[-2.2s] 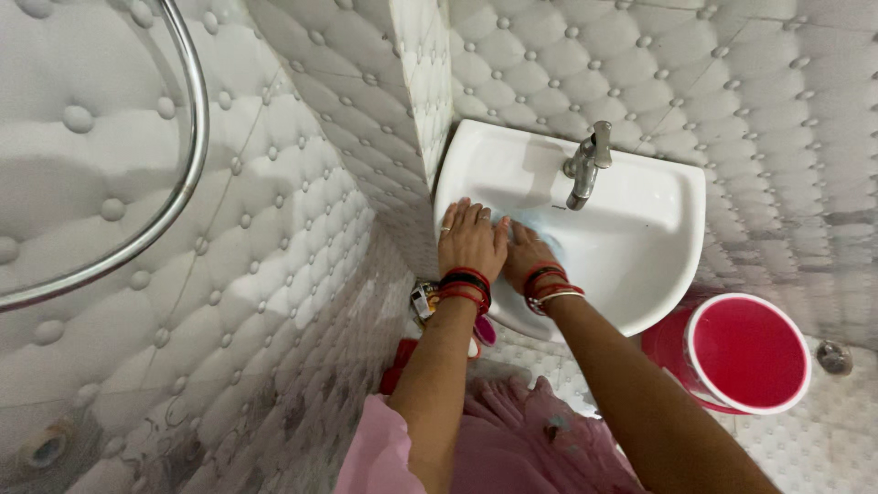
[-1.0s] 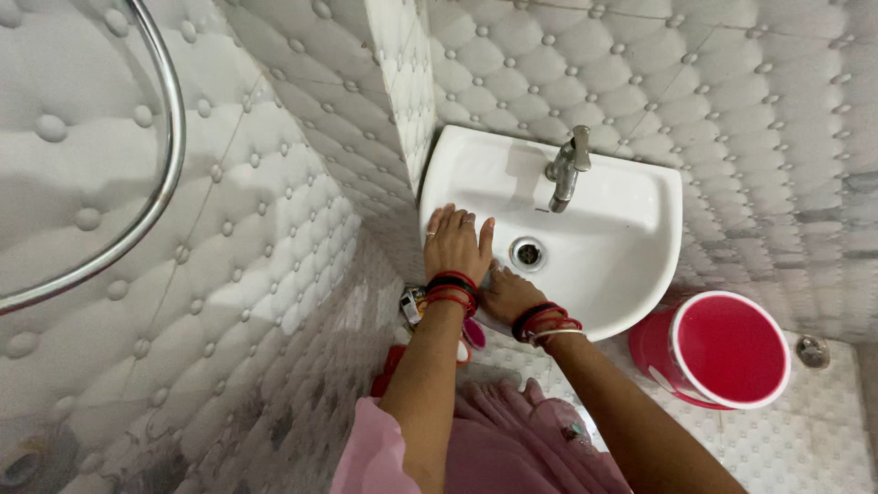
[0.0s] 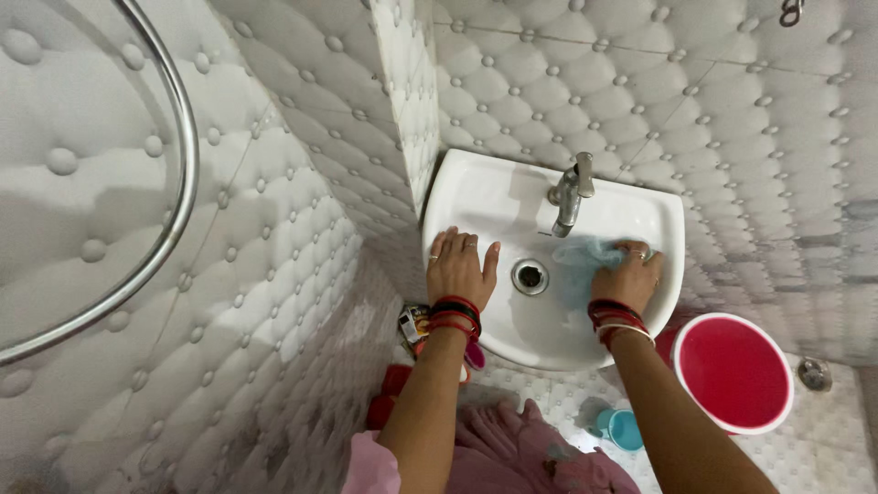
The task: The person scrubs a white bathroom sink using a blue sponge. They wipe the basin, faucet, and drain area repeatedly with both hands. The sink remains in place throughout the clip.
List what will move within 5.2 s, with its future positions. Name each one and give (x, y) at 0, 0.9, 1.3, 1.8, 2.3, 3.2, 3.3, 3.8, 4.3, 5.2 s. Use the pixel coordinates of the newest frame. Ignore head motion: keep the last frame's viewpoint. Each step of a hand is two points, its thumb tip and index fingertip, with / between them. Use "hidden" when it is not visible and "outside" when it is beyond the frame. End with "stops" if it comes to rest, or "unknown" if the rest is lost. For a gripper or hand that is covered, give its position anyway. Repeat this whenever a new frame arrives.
light blue scrubbing sponge: (595, 263) (518, 251) (575, 253) (525, 254) (513, 246) (587, 274) (609, 278) (589, 279) (521, 310) (583, 302)
left hand: (496, 244)/(472, 240) (493, 243)/(471, 240) (492, 243)/(471, 238) (485, 238)/(460, 219) (477, 236)/(456, 207) (479, 238)/(469, 223) (478, 238)/(468, 225) (480, 238)/(472, 232) (480, 239)/(472, 238) (478, 239)/(471, 246)
right hand: (611, 270)/(620, 247) (498, 268)/(536, 229) (558, 267)/(589, 244) (539, 270)/(539, 241) (475, 255)/(476, 223) (538, 292)/(540, 276) (565, 293)/(564, 279) (533, 308)/(533, 295) (506, 310)/(510, 282) (598, 306)/(584, 283)

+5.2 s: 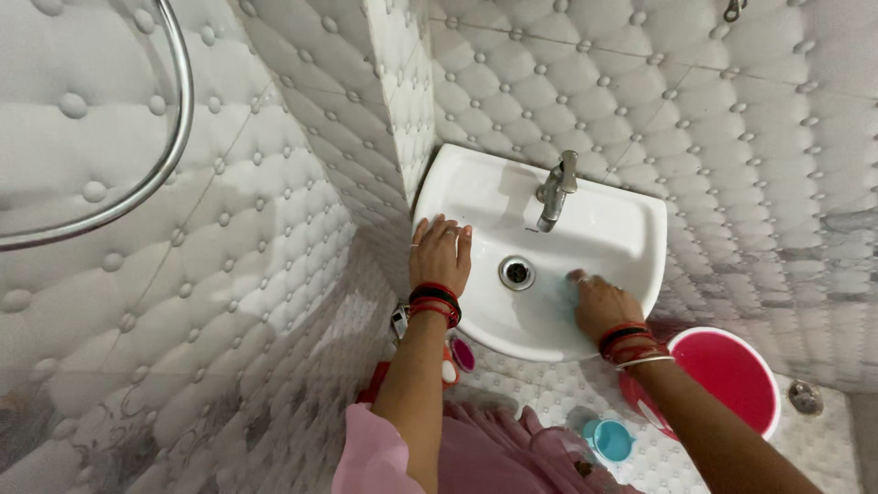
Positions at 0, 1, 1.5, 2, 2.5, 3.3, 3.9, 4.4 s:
light blue scrubbing sponge: (568, 294) (442, 251) (440, 264) (452, 251) (448, 246) (453, 264) (461, 270) (476, 219)
left hand: (466, 227)/(461, 235) (418, 193)/(427, 188) (465, 238)/(464, 212) (441, 245)/(438, 211) (432, 246)/(428, 205) (439, 280)/(424, 239) (455, 291)/(443, 263) (448, 240)/(446, 198)
right hand: (582, 298)/(570, 276) (433, 271)/(428, 260) (452, 253)/(448, 232) (448, 259)/(449, 237) (447, 263)/(444, 235) (460, 294)/(455, 265) (470, 298)/(460, 275) (459, 252)/(451, 206)

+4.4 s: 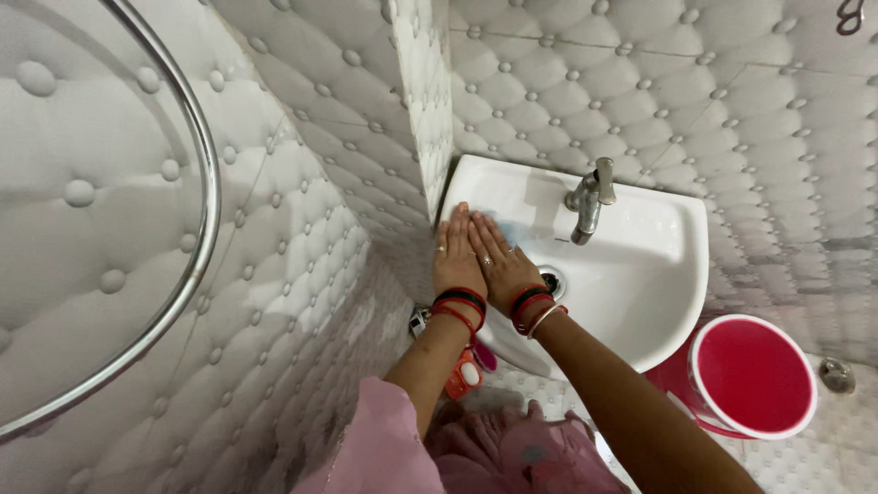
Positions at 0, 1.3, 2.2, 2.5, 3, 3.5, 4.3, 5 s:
light blue scrubbing sponge: (501, 236) (538, 279) (521, 190) (522, 181) (538, 192) (517, 202) (523, 190) (513, 192)
left hand: (472, 258)/(467, 215) (519, 294)/(506, 269) (507, 226)/(498, 190) (503, 214)/(494, 176) (500, 198)/(534, 152) (504, 222)/(510, 177) stops
right hand: (485, 272)/(474, 225) (549, 300)/(533, 274) (511, 225)/(526, 187) (512, 217)/(525, 184) (512, 221)/(511, 210) (522, 215)/(530, 184) (514, 219)/(514, 187) (513, 223)/(516, 180)

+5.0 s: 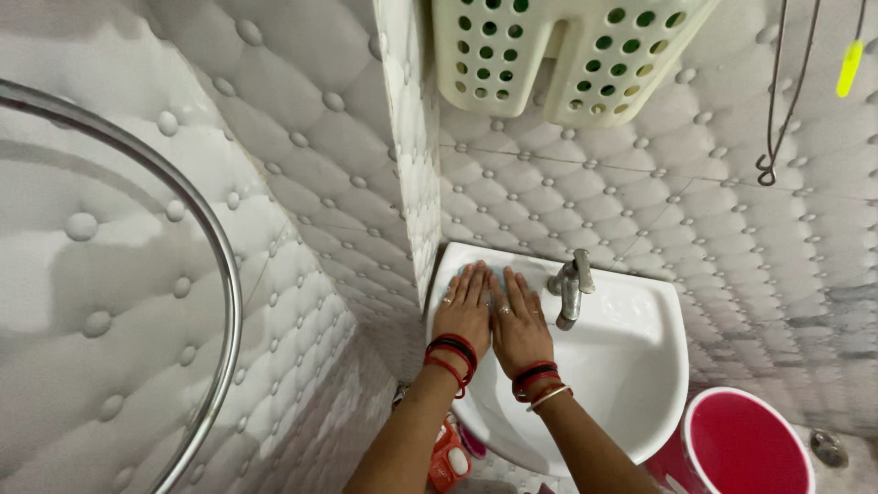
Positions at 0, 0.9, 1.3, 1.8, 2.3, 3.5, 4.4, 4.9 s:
light blue scrubbing sponge: (494, 284) (488, 279) (501, 279) (495, 278) (496, 274) (521, 317) (569, 323) (604, 319)
left hand: (486, 307)/(485, 269) (481, 299)/(475, 264) (495, 295)/(488, 263) (490, 293)/(485, 258) (487, 292)/(484, 255) (512, 331)/(509, 290) (564, 348)/(556, 311) (593, 336)/(589, 301)
right hand: (496, 315)/(496, 274) (487, 300)/(502, 274) (497, 294)/(513, 281) (494, 297)/(506, 272) (494, 293)/(508, 268) (522, 337)/(529, 308) (575, 346)/(576, 308) (612, 330)/(611, 305)

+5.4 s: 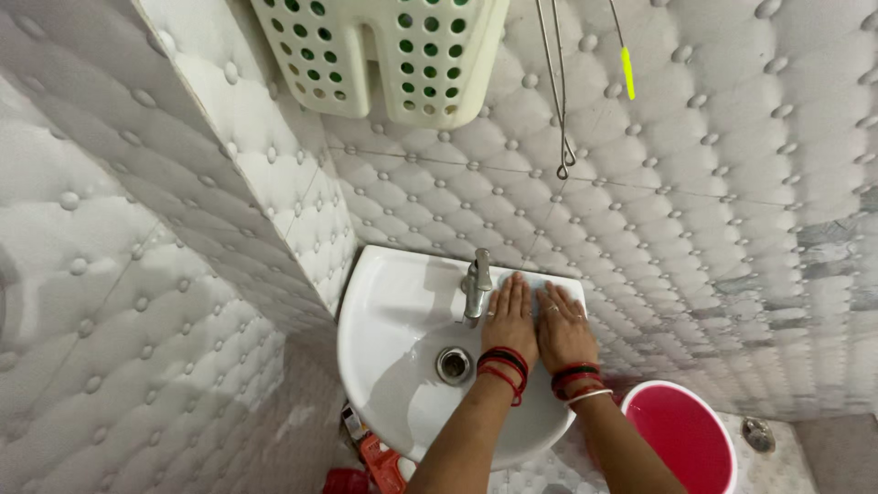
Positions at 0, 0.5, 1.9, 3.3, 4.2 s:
light blue scrubbing sponge: (535, 301) (544, 293) (560, 302) (559, 327) (518, 395)
left hand: (528, 317)/(522, 280) (537, 314)/(528, 279) (548, 324)/(549, 293) (551, 352)/(552, 317) (512, 414)/(510, 402)
right hand: (543, 316)/(541, 290) (543, 316)/(555, 288) (556, 331)/(562, 307) (558, 354)/(565, 321) (520, 404)/(525, 399)

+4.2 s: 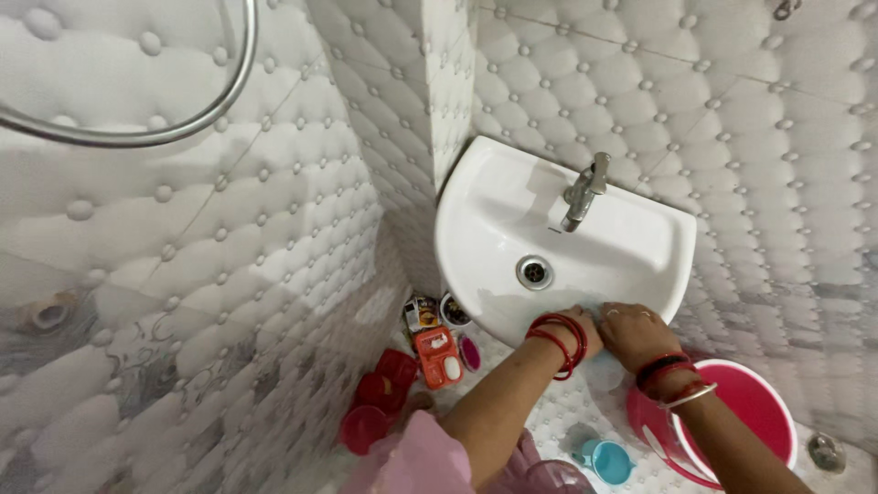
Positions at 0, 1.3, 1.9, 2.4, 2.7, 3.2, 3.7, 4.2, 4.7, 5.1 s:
light blue scrubbing sponge: (598, 321) (537, 333) (534, 331) (530, 342) (565, 357) (569, 351) (571, 351) (576, 356) (615, 343) (552, 332)
left hand: (586, 338)/(584, 329) (524, 317)/(518, 316) (523, 316)/(516, 310) (525, 320)/(520, 319) (549, 341)/(543, 339) (558, 338)/(553, 334) (562, 340)/(552, 331) (565, 348)/(554, 337) (603, 348)/(594, 331) (541, 341)/(538, 337)
right hand: (603, 326)/(608, 324) (544, 317)/(541, 307) (540, 312)/(540, 313) (537, 321)/(537, 321) (563, 337)/(560, 329) (571, 331)/(571, 333) (572, 326)/(576, 339) (580, 334)/(588, 344) (621, 336)/(623, 332) (557, 329)/(565, 341)

